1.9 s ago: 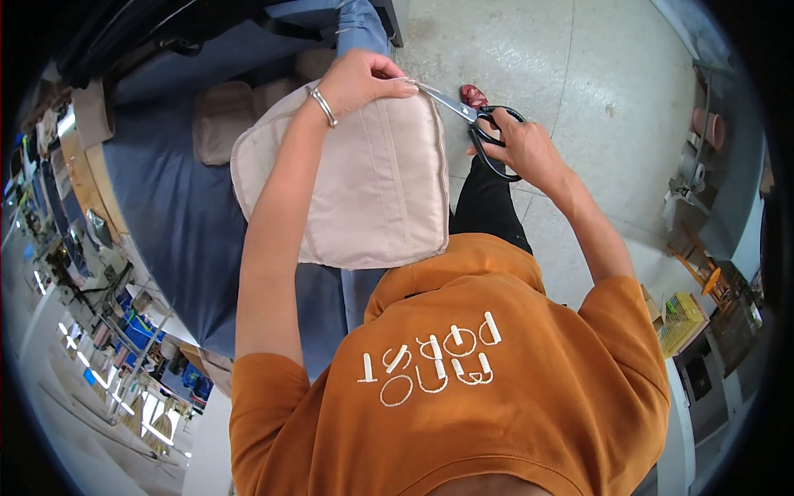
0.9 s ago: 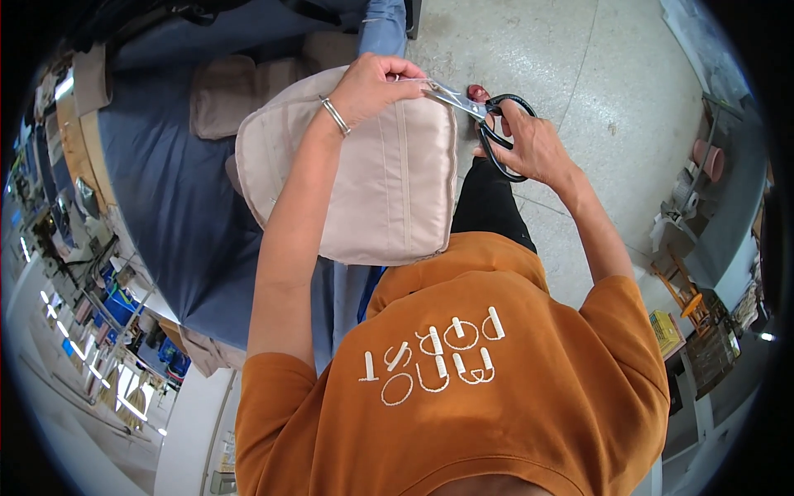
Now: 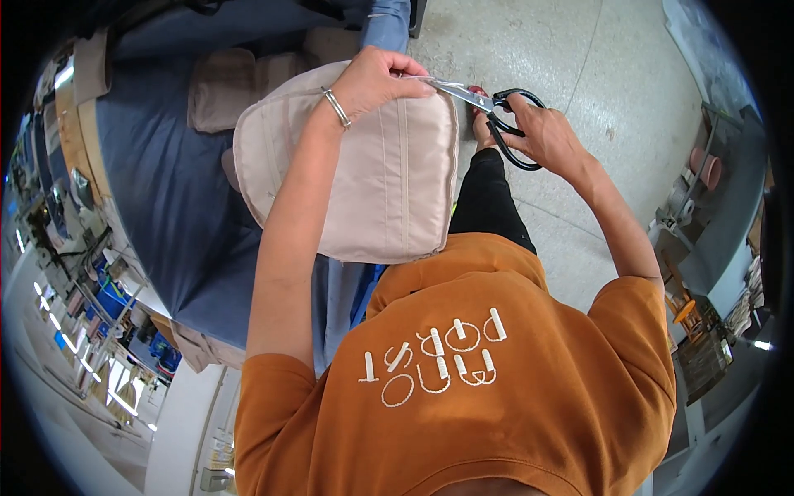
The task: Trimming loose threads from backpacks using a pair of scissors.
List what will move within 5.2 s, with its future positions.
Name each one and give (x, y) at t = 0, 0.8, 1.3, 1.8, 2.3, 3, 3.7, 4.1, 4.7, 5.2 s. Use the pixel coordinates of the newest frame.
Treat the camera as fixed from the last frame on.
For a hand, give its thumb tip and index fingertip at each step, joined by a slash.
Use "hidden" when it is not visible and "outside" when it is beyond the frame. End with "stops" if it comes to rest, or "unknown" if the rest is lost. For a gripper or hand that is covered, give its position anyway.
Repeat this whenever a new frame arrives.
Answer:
black-handled scissors: (489, 107) (490, 97) (475, 89) (489, 87) (470, 82) (461, 54) (424, 56) (434, 93) (155, 248) (329, 201)
beige backpack: (350, 165) (360, 172) (363, 174) (365, 174) (367, 168) (365, 157) (367, 129) (339, 135) (273, 231) (391, 162)
left hand: (428, 92)/(426, 80) (402, 89)/(393, 87) (394, 89)/(387, 88) (384, 90)/(390, 80) (386, 90)/(387, 68) (383, 93)/(352, 68) (412, 248)/(411, 236) (393, 266)/(384, 259) (259, 452)/(242, 444) (262, 273)/(273, 261)
right hand: (489, 136)/(515, 113) (498, 126)/(519, 98) (490, 122)/(508, 90) (492, 114)/(510, 92) (487, 113)/(498, 81) (458, 79)/(480, 78) (434, 91)/(445, 79) (446, 124)/(452, 110) (199, 290)/(173, 263) (345, 231)/(342, 218)

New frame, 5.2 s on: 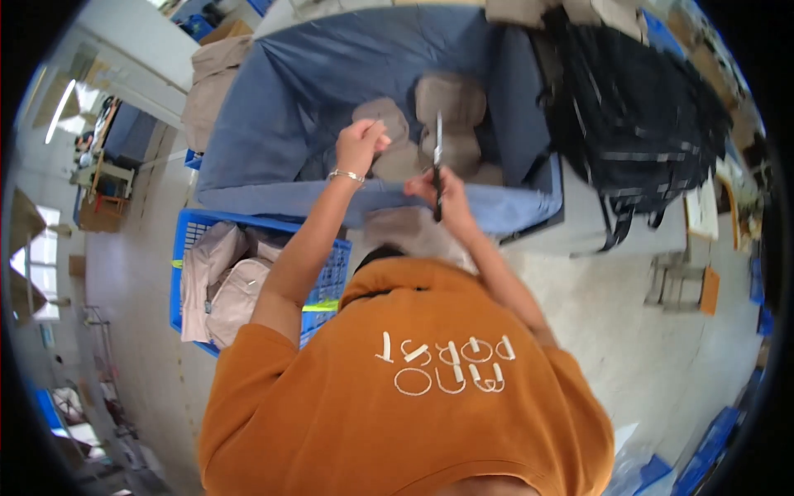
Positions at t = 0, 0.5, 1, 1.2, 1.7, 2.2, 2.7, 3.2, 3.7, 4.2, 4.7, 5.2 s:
black-handled scissors: (438, 171) (510, 249) (520, 305) (514, 315) (505, 248) (476, 179) (480, 189) (482, 191) (466, 201) (451, 183) (452, 185) (456, 189)
beige backpack: (416, 236) (416, 236) (422, 236) (418, 240) (394, 189) (387, 167) (395, 174) (396, 171) (392, 171) stops
left hand: (382, 123)/(384, 132) (406, 231)/(405, 227) (404, 230)/(403, 216) (403, 234)/(403, 225) (349, 170)/(350, 165) (373, 115)/(381, 98) (421, 104)/(422, 106) (422, 99)/(425, 102) (428, 143)/(433, 142) (427, 139)/(435, 130) stops
right hand: (416, 183)/(424, 181) (492, 248)/(499, 250) (503, 302)/(509, 307) (501, 314)/(506, 319) (482, 250)/(493, 249) (455, 186)/(465, 192) (459, 193)/(469, 197) (460, 196)/(469, 200) (455, 201)/(473, 206) (440, 190)/(465, 194) (439, 191)/(465, 201) (445, 195)/(468, 203)

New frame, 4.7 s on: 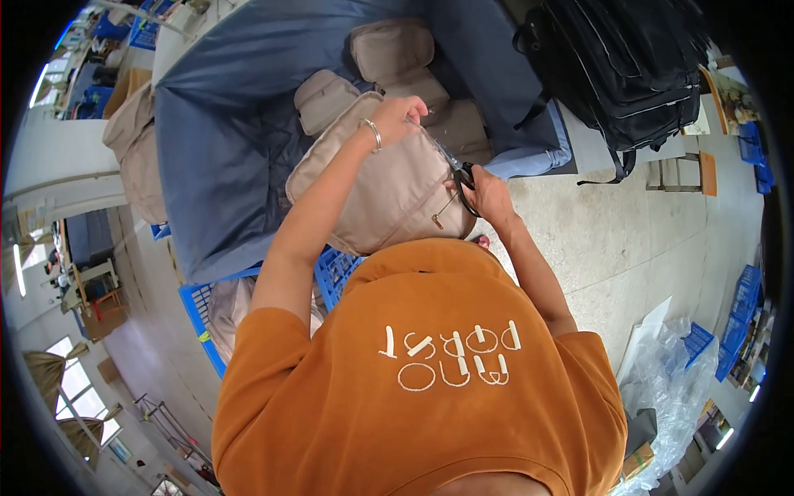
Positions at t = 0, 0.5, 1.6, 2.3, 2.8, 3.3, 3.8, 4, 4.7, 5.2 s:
black-handled scissors: (458, 171) (462, 172) (463, 111) (460, 114) (449, 140) (451, 141) (452, 134) (453, 130) (450, 110) (449, 98)
beige backpack: (382, 176) (387, 177) (405, 181) (401, 176) (395, 177) (395, 179) stops
left hand: (415, 131)/(421, 115) (418, 126)/(426, 112) (419, 99)/(415, 107) (412, 116)/(411, 109) (409, 115)/(415, 110) stops
right hand: (448, 185)/(475, 183) (453, 184)/(478, 183) (436, 126)/(450, 126) (446, 123)/(454, 126) (437, 158)/(467, 147) (442, 160)/(471, 148) (446, 155)/(473, 136) (448, 151)/(473, 132) (458, 132)/(472, 104) (461, 117)/(467, 87)

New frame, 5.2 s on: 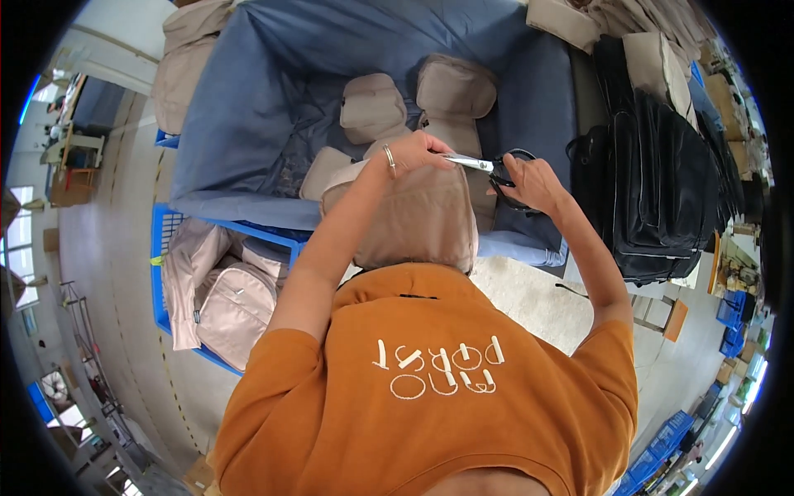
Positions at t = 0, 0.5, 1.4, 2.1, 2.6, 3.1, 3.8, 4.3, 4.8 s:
black-handled scissors: (493, 169) (493, 163) (487, 162) (507, 197) (511, 205) (512, 229) (510, 244) (516, 215) (534, 249)
beige backpack: (409, 213) (407, 216) (404, 208) (264, 278) (249, 289) stops
beige backpack with black label: (453, 134) (453, 134) (453, 134) (453, 134) (453, 134) (453, 134) (447, 147) (419, 85) (430, 209)
left hand: (449, 168)/(456, 160) (450, 168)/(455, 159) (452, 162)/(439, 161) (187, 330)/(184, 321) (192, 253)/(191, 248) (411, 161)/(409, 167) (434, 140)/(430, 146) (368, 75)/(358, 80) (423, 110)/(421, 115)
right hand: (494, 190)/(512, 167) (494, 183)/(514, 161) (484, 183)/(504, 168) (500, 197)/(501, 208) (499, 209)/(510, 222) (502, 233)/(514, 233) (498, 246)/(509, 246) (504, 211)/(516, 220) (515, 253)/(523, 252)

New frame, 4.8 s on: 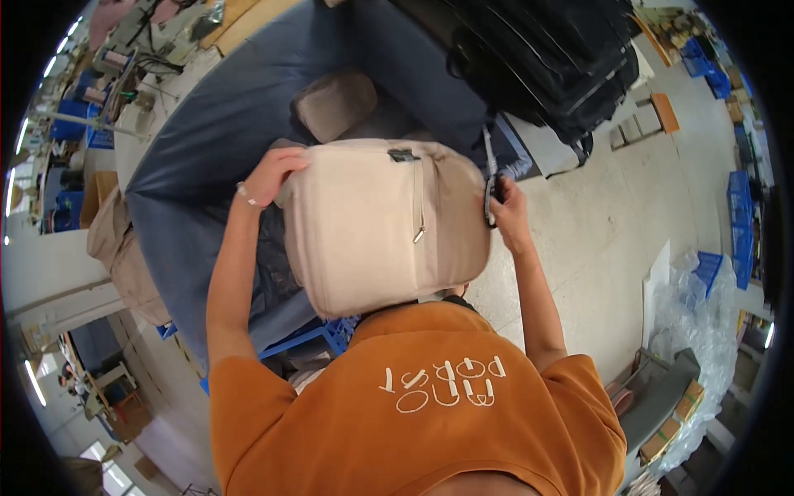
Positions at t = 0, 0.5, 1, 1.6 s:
black-handled scissors: (493, 176) (502, 230) (505, 242) (464, 206)
beige backpack with black label: (382, 226) (398, 241) (403, 243) (403, 251)
left hand: (305, 161)/(308, 166) (408, 162)/(406, 159) (403, 175)/(396, 178) (404, 189)/(399, 191)
right hand: (480, 194)/(486, 186) (484, 243)/(492, 237) (497, 249)/(507, 247) (463, 226)/(478, 200)

